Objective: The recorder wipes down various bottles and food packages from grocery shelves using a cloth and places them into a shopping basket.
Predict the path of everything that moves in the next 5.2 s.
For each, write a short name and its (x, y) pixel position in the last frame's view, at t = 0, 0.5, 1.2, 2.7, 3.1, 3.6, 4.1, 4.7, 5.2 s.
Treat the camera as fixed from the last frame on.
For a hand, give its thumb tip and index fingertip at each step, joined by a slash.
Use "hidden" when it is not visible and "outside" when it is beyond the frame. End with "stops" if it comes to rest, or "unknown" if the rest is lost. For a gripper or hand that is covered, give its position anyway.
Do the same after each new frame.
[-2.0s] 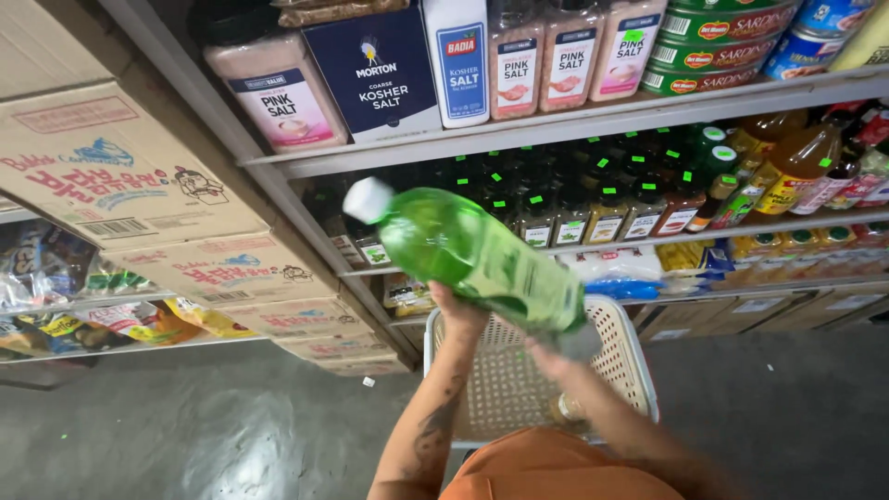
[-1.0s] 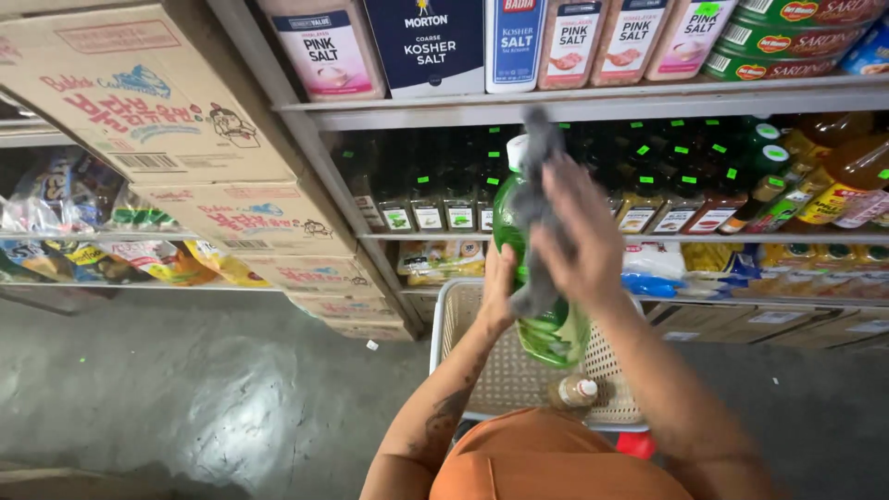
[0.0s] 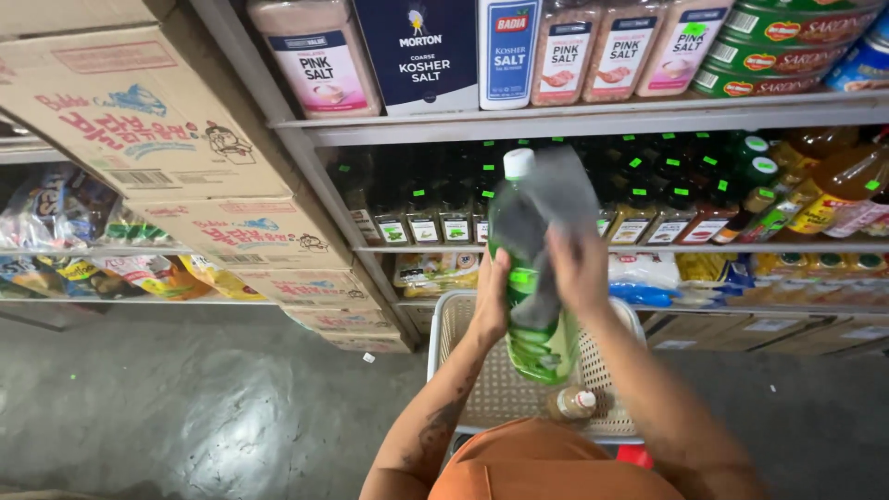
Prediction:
green aloe juice bottle: (531, 271) (503, 234) hidden outside outside outside hidden hidden hidden
gray cleaning cloth: (553, 222) (571, 286) outside outside outside outside outside (601, 403) (586, 395)
sesame dressing bottle: (574, 404) (574, 404) hidden hidden hidden hidden hidden (561, 387) (565, 381)
left hand: (498, 255)/(507, 231) (480, 241)/(466, 195) unknown
right hand: (551, 245)/(550, 236) (575, 288)/(596, 245) unknown

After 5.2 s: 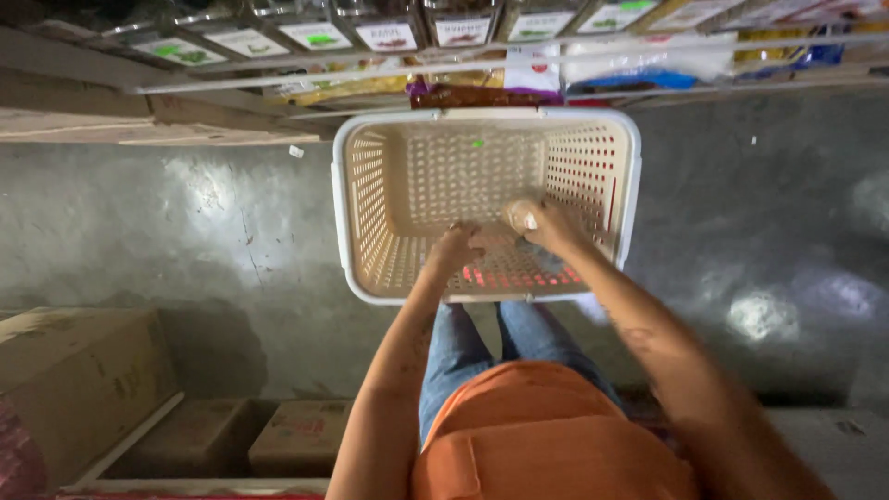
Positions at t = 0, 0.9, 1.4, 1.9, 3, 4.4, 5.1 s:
gray cleaning cloth: (542, 260) (479, 237) (435, 289) (583, 374) (548, 438) outside (621, 428)
sesame dressing bottle: (522, 215) (437, 230) (377, 236) (472, 336) (512, 341) (494, 353) outside
left hand: (482, 249)/(476, 228) (403, 241)/(423, 183) (314, 244)/(371, 178) (483, 413)/(442, 262) (484, 391)/(472, 259) (408, 407)/(461, 313) outside/(453, 435)
right hand: (526, 234)/(531, 208) (503, 190)/(501, 143) (447, 270)/(450, 212) (577, 380)/(597, 289) (556, 433)/(591, 333) outside (606, 395)/(600, 325)

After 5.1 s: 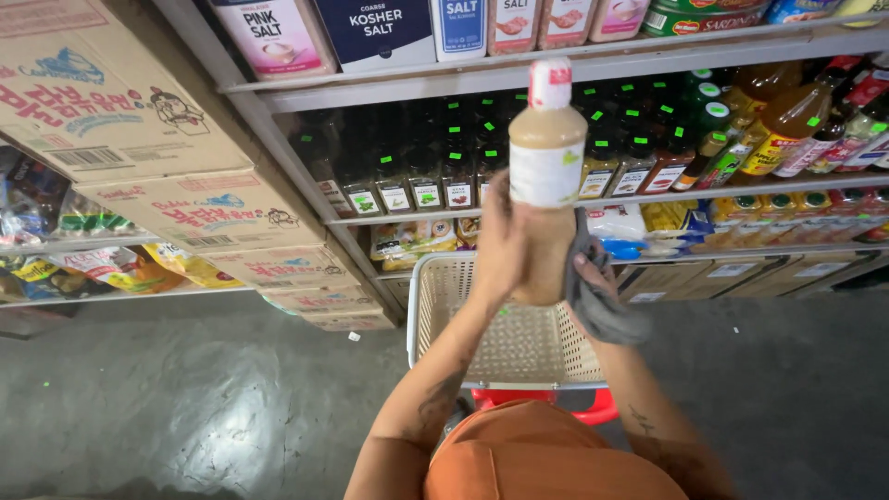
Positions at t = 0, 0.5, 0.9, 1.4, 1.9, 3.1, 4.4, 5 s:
gray cleaning cloth: (600, 294) (568, 280) (580, 270) (575, 196) (479, 58) outside outside outside
sesame dressing bottle: (545, 187) (526, 197) (504, 172) (497, 194) outside hidden outside hidden
left hand: (524, 199)/(513, 172) (520, 211)/(516, 188) (488, 195)/(489, 169) (479, 195)/(486, 173) outside outside outside outside
right hand: (580, 257)/(570, 232) (572, 228)/(557, 226) (584, 240)/(567, 230) (580, 199)/(601, 130) outside outside outside outside

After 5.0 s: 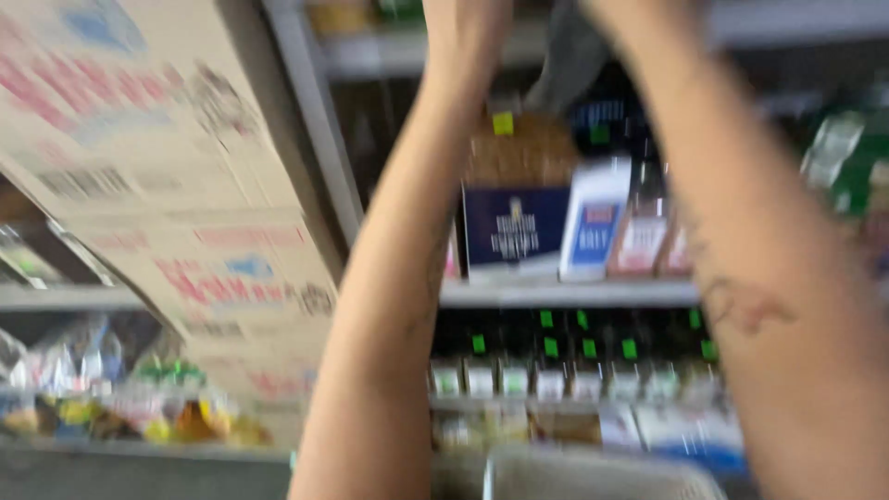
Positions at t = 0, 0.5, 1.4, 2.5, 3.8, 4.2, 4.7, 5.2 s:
gray cleaning cloth: (569, 58) (684, 411) hidden outside (515, 466) outside outside (512, 461)
beige plastic shopping basket: (597, 479) (597, 479) outside outside outside stops
red plastic stool: hidden outside outside hidden (514, 468) stops
Senta rice paper packet: hidden hidden (482, 420) (482, 420) (467, 427) (475, 492) outside (446, 460)
right hand: (542, 44)/(583, 41) (666, 361)/(674, 344) outside outside (510, 416)/(514, 415) outside outside (503, 418)/(513, 406)

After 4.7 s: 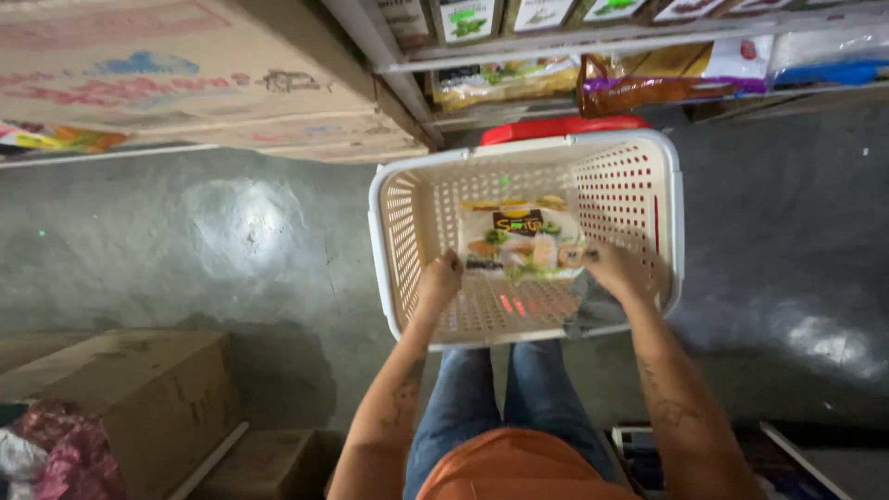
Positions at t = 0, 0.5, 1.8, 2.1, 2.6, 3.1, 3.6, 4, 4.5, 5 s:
gray cleaning cloth: (600, 306) (570, 124) (646, 375) (610, 312) (638, 328) (664, 341) (672, 291) (692, 290) stops
beige plastic shopping basket: (525, 239) (525, 239) (525, 239) (525, 239) (537, 255) (543, 270) stops
Senta rice paper packet: (521, 239) (516, 208) (516, 208) (516, 208) hidden hidden hidden hidden hidden hidden
Senta rice paper packet: (503, 78) (512, 85) (544, 283) (525, 244) stops
Senta rice paper packet: hidden hidden (507, 81) (507, 81) (507, 81) (507, 81) (507, 81) (515, 90) (515, 89) (582, 271)
left hand: (460, 264)/(457, 267) (493, 99)/(456, 78) (472, 292)/(476, 308) (475, 276)/(468, 279) (519, 343)/(541, 326) (613, 335)/(631, 313) (595, 249)/(597, 224) (475, 89)/(457, 81) (466, 111)/(462, 99) (471, 276)/(466, 286)
right hand: (582, 260)/(590, 261) (564, 68)/(580, 42) (647, 294)/(639, 285) (598, 266)/(608, 257) (627, 312)/(626, 296) (667, 363)/(676, 317) (672, 290)/(701, 248) (547, 91)/(572, 59) (564, 74)/(569, 58) (705, 304)/(691, 291)

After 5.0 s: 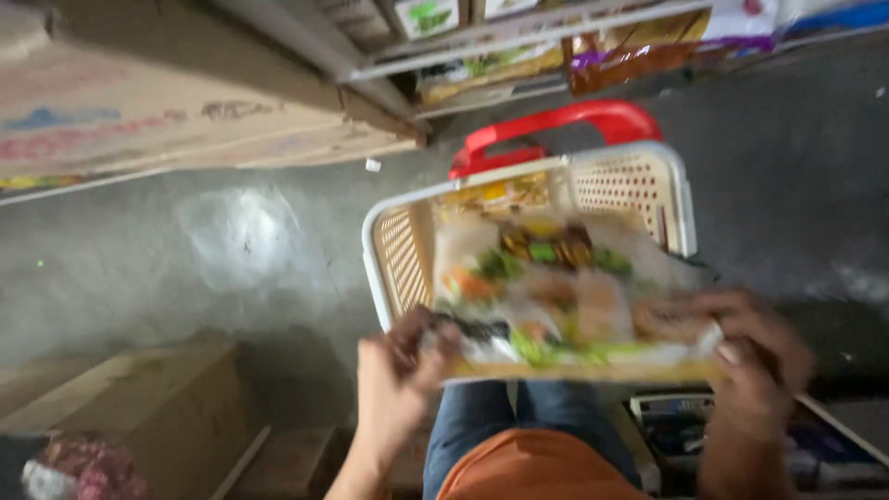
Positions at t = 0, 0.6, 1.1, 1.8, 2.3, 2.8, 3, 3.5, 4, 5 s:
Senta rice paper packet: (569, 299) (512, 249) (512, 249) (512, 249) (512, 249) hidden hidden hidden hidden hidden
Senta rice paper packet: (489, 69) (489, 69) (484, 75) (501, 108) (580, 321) (512, 244) (512, 244) (512, 244) (512, 244) hidden
Senta rice paper packet: hidden hidden hidden hidden (489, 71) (489, 71) (489, 71) (484, 77) (494, 93) (509, 258)
left hand: (448, 313)/(445, 320) (471, 273)/(467, 257) (443, 95)/(454, 104) (403, 126)/(425, 107) (496, 359)/(486, 315) (477, 222)/(467, 199) (461, 108)/(442, 102) (439, 88)/(437, 88) (402, 123)/(422, 102) (495, 272)/(486, 241)
right hand: (710, 322)/(694, 307) (594, 261)/(591, 247) (538, 56)/(532, 64) (560, 129)/(556, 122) (683, 350)/(671, 340) (572, 210)/(572, 196) (525, 88)/(524, 75) (532, 52)/(525, 49) (534, 117)/(529, 115) (583, 270)/(586, 263)

